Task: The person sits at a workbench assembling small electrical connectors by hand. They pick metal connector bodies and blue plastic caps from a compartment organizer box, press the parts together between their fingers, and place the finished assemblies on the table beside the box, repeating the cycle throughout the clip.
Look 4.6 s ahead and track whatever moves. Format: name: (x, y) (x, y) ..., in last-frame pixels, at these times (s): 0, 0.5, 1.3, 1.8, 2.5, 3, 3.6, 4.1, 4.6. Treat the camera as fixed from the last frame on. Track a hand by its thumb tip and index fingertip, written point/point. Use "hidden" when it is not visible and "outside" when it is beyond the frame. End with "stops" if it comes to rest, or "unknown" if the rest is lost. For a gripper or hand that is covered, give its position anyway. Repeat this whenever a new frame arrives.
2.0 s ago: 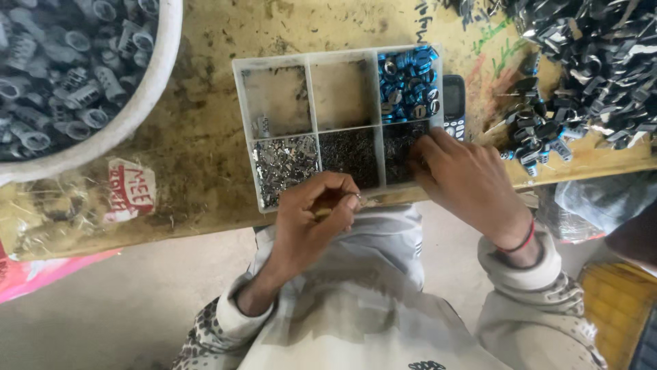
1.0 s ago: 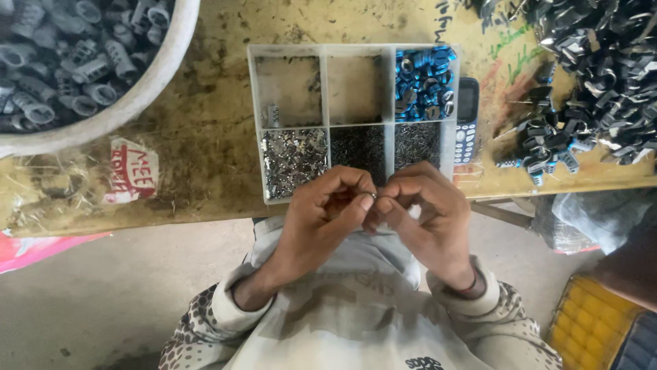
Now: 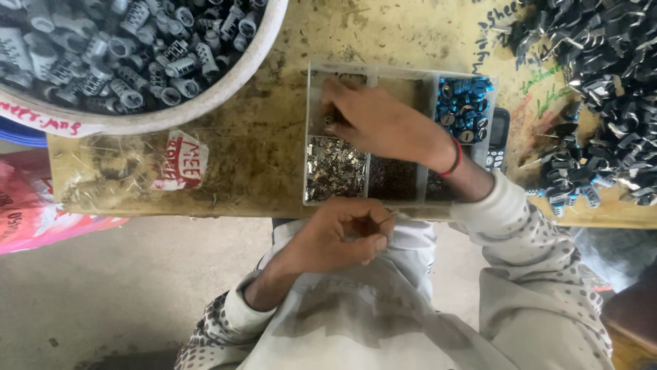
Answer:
gray slotted cylindrical connector body: (330, 121) (391, 199) (395, 216) (395, 215) (391, 219) (394, 217) (407, 213) (403, 218) (397, 229)
blue round cap: hidden hidden hidden hidden hidden hidden (417, 213) (414, 224) (399, 232)
left hand: (385, 243)/(387, 237) (376, 213)/(379, 209) (380, 222)/(373, 218) (379, 219)/(376, 217) (384, 224)/(376, 222) (385, 229)/(388, 218) (387, 227)/(402, 217) (383, 231)/(399, 218) (390, 240)/(400, 211)
right hand: (328, 129)/(330, 104) (410, 208)/(395, 188) (406, 214)/(397, 200) (409, 217)/(398, 202) (412, 222)/(406, 210) (440, 153)/(442, 143) (429, 213)/(427, 197) (423, 225)/(413, 210) (402, 234)/(405, 215)

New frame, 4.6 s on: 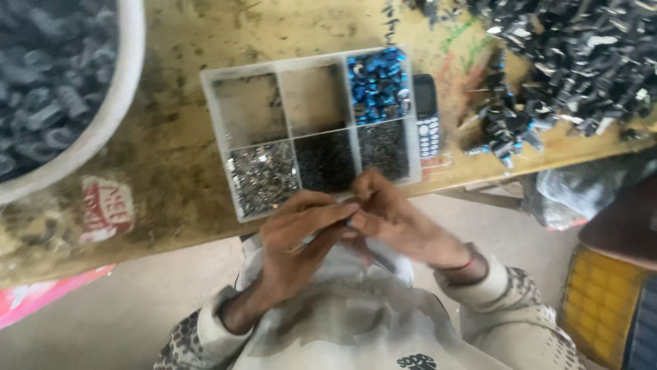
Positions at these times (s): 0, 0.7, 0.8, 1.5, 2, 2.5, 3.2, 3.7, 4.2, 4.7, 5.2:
bunch of keys with blue-capped cylinders: (508, 123) (536, 109) (541, 102) (418, 205) (500, 104) stops
left hand: (348, 229)/(347, 199) (355, 231)/(354, 208) (366, 228)/(370, 204) (395, 238)/(393, 193) (283, 202)/(276, 188) (268, 208)/(269, 195) (330, 197)/(328, 182) (328, 201)/(326, 191) (329, 205)/(332, 198) (331, 205)/(333, 198) (340, 200)/(338, 186)
right hand: (356, 221)/(358, 200) (630, 125)/(619, 109) (579, 179)/(563, 159) (456, 211)/(442, 165) (590, 95)/(621, 54) (349, 188)/(341, 172) (343, 187)/(333, 191) (348, 197)/(345, 189) (371, 192)/(367, 183) (351, 199)/(346, 180) (354, 183)/(349, 165)

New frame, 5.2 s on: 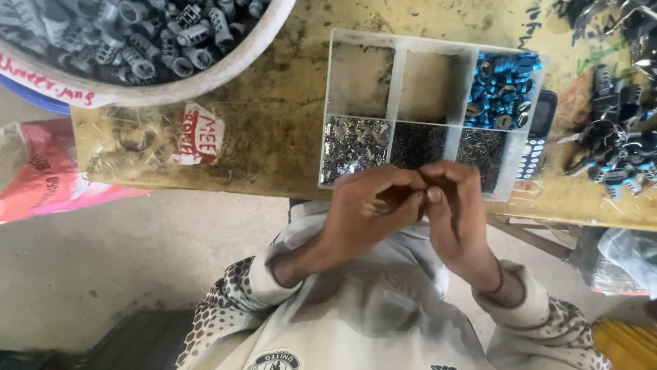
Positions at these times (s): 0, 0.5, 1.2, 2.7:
tiny silver metal plate: (425, 191) (401, 192) (412, 196) (379, 175)
left hand: (414, 196)/(417, 182) (395, 191)/(396, 184) (401, 198)/(408, 191) (378, 176)/(380, 175)
right hand: (434, 184)/(435, 164) (468, 179)/(479, 171) (426, 210)/(439, 197) unknown

